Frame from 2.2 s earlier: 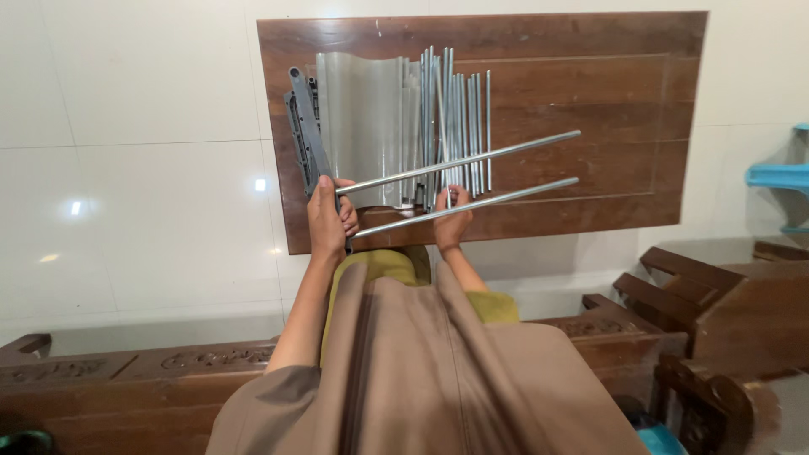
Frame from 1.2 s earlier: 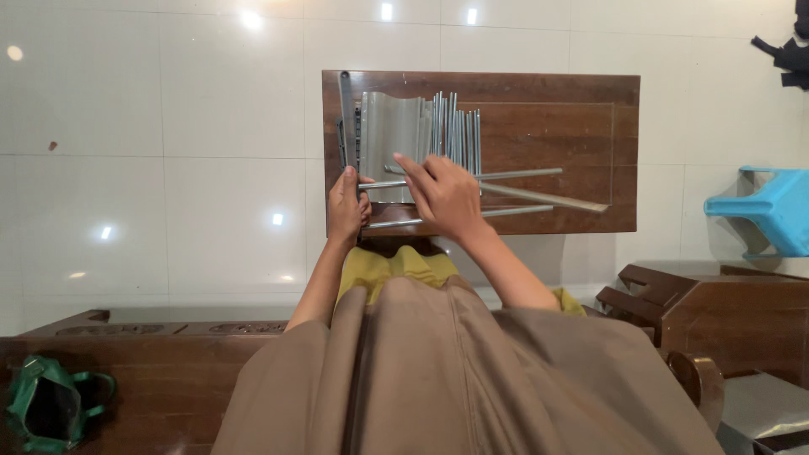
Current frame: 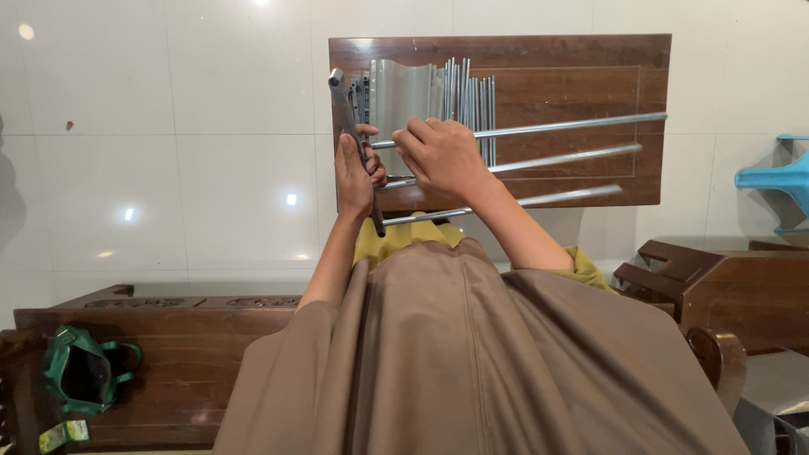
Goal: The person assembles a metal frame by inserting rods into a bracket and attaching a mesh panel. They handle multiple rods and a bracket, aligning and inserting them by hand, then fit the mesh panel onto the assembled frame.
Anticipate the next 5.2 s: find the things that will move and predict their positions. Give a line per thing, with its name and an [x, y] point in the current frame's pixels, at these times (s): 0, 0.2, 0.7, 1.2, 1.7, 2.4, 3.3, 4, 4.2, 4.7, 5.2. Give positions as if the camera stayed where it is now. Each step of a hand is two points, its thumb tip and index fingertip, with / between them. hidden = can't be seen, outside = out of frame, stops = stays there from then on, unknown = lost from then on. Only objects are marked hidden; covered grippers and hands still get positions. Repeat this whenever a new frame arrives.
gray plastic bracket with rods: [358, 149] [360, 152] [367, 155] [374, 156] [378, 153] [375, 155] [385, 157] [384, 158] [383, 162] [363, 169] [365, 128]
silver metal rod: [518, 130] [509, 133] [509, 148] [512, 150] [505, 135] [513, 145] [510, 163] [505, 168] [506, 157] [461, 125] [458, 84]
left hand: [342, 136]/[374, 133] [344, 137]/[379, 136] [356, 140]/[387, 143] [366, 137]/[393, 136] [367, 132]/[395, 126] [364, 134]/[394, 131] [379, 134]/[406, 136] [379, 139]/[405, 142] [374, 137]/[401, 152] [349, 146]/[372, 155] [351, 109]/[372, 120]
right hand: [399, 150]/[399, 137] [395, 150]/[389, 136] [397, 156]/[404, 145] [394, 155]/[404, 148] [399, 153]/[408, 144] [397, 155]/[407, 147] [405, 154]/[414, 161] [405, 154]/[415, 172] [403, 158]/[413, 164] [490, 139]/[490, 141] [468, 176]/[470, 178]

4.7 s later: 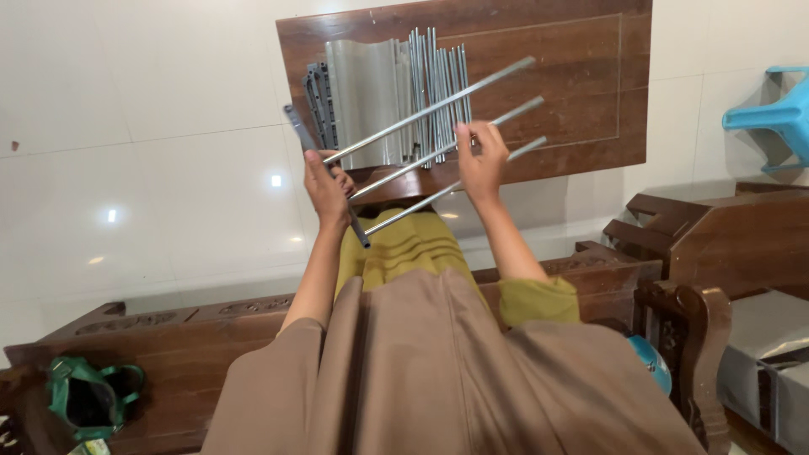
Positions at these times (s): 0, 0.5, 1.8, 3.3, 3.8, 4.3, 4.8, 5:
gray plastic bracket with rods: [326, 174] [323, 125] [312, 127] [347, 160] [355, 161] [359, 165] [358, 171] [351, 170]
silver metal rod: [427, 111] [420, 61] [416, 64] [461, 173] [466, 172] [462, 176] [469, 185] [464, 172]
silver metal rod: hidden [443, 103] [449, 167] [493, 132] [485, 144] [481, 144] [489, 151] [478, 136]
left hand: [306, 153]/[335, 157] [304, 108]/[330, 115] [290, 104]/[321, 112] [345, 139]/[365, 159] [355, 137]/[371, 159] [357, 140]/[373, 164] [357, 148]/[373, 169] [344, 141]/[365, 168]
right hand: [460, 126]/[461, 128] [448, 153]/[450, 155] [442, 167]/[443, 158] [389, 127]/[384, 108] [384, 133]/[394, 119] [384, 135]/[393, 123] [377, 131]/[390, 149] [367, 134]/[384, 123]

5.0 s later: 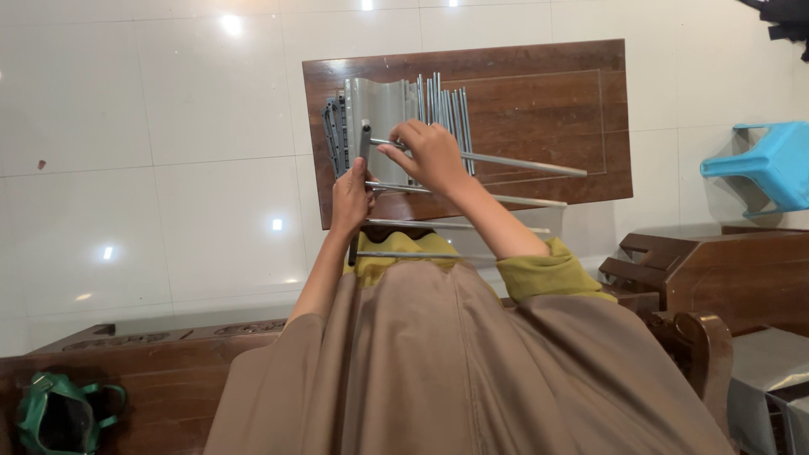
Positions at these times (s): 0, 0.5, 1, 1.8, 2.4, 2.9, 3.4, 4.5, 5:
gray plastic bracket with rods: [360, 187] [360, 190] [356, 199] [348, 193] [418, 185] [522, 161] [539, 142] [533, 153] [533, 153]
silver metal rod: [465, 195] [460, 202] [474, 194] [444, 116] [492, 111] [550, 130] [567, 140] [551, 149] [550, 147]
silver metal rod: [480, 157] [478, 169] [474, 153] [425, 78] [470, 73] [516, 115] [537, 142] [522, 154] [520, 153]
left hand: [357, 160]/[373, 187] [361, 166]/[372, 190] [349, 166]/[365, 194] [322, 156]/[351, 175] [394, 168]/[373, 162] [526, 137]/[517, 100] [536, 147]/[541, 130] [528, 158]/[521, 139] [520, 168]/[498, 151]
right hand: [381, 149]/[396, 143] [378, 149]/[395, 168] [371, 155]/[386, 151] [444, 157]/[457, 155] [497, 149]/[494, 152] [575, 148]/[571, 147] [594, 133]/[592, 133] [571, 148]/[576, 138] [571, 165]/[575, 160]

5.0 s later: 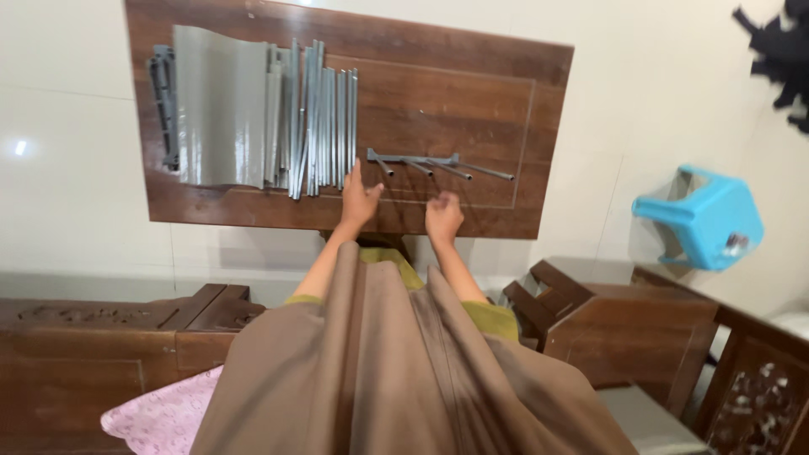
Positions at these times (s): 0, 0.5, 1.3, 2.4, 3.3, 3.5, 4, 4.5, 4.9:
gray plastic bracket with rods: [413, 158] [413, 158] [413, 158] [413, 158] [413, 158] [403, 154] [378, 146] stops
gray fabric panel: [222, 110] [222, 110] [223, 103] [251, 82] [333, 51] [381, 44] [562, 19] [579, 44] [563, 49]
left hand: [380, 184]/[357, 158] [276, 194]/[277, 190] [180, 171]/[179, 166] [219, 168]/[224, 162] [328, 170]/[335, 143] [372, 163]/[369, 139] [465, 137]/[474, 100] [478, 133]/[486, 95] [479, 138]/[486, 104]
right hand: [436, 194]/[445, 188] [318, 195]/[324, 196] [202, 166]/[210, 166] [251, 135]/[263, 135] [383, 181]/[367, 171] [411, 171]/[406, 154] [504, 141]/[509, 141] [518, 142]/[527, 131] [510, 146]/[519, 135]

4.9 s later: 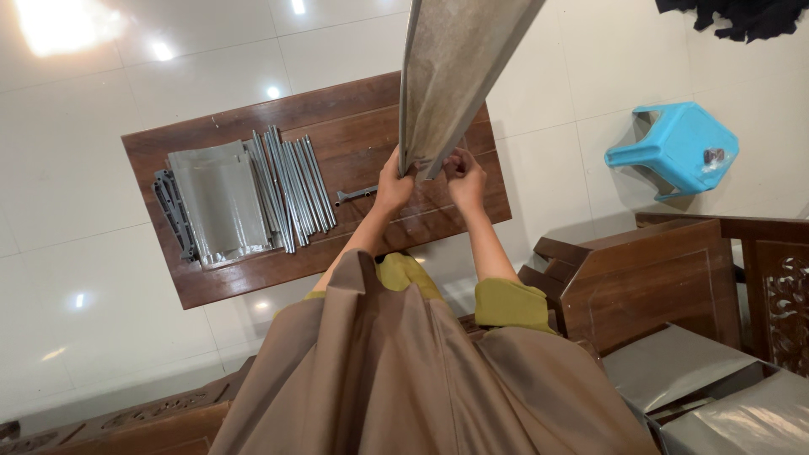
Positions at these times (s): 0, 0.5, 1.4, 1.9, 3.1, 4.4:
gray plastic bracket with rods: [363, 192] [363, 188] [359, 194] [356, 196] [378, 192] [381, 196]
gray fabric panel: [455, 73] [443, 79] [453, 86] [475, 112] [436, 170] [452, 158]
left hand: [416, 165]/[410, 137] [413, 165]/[410, 144] [411, 156]/[409, 135] [407, 177]/[407, 150] [345, 216]/[346, 204] [357, 219]/[348, 201]
right hand: [447, 160]/[452, 148] [424, 183]/[430, 179] [431, 170]/[430, 162] [428, 168]/[432, 161] [416, 188]/[423, 183] [353, 199]/[359, 198]

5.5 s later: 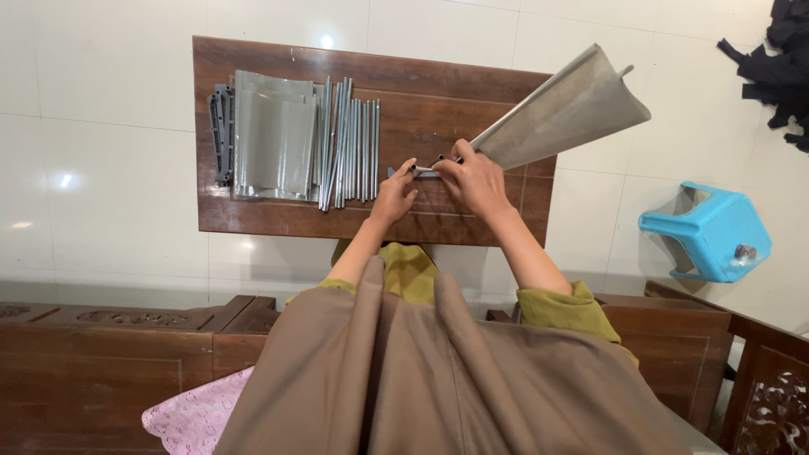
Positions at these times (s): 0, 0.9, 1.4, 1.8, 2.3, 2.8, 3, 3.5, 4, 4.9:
gray plastic bracket with rods: [427, 174] [427, 176] [427, 176] [427, 177] [427, 178] [446, 177] [455, 177] [443, 171] stops
gray fabric panel: [556, 114] [560, 114] [560, 107] [556, 110] [553, 117] [534, 134] [541, 145] [539, 182] [523, 185] [527, 180]
left hand: [415, 192]/[417, 172] [415, 193]/[419, 171] [412, 195]/[418, 175] [412, 195]/[418, 176] [414, 198]/[417, 186] [414, 182]/[422, 159] [417, 170]/[422, 156] [419, 168]/[420, 157] [418, 166]/[419, 155] [424, 154]/[425, 144]
right hand: [440, 174]/[437, 170] [440, 177]/[444, 173] [440, 174]/[439, 171] [437, 177]/[437, 173] [434, 177]/[433, 171] [421, 177]/[419, 167] [435, 185]/[428, 167] [520, 177]/[519, 172] [529, 175]/[523, 163] [518, 177]/[519, 173]

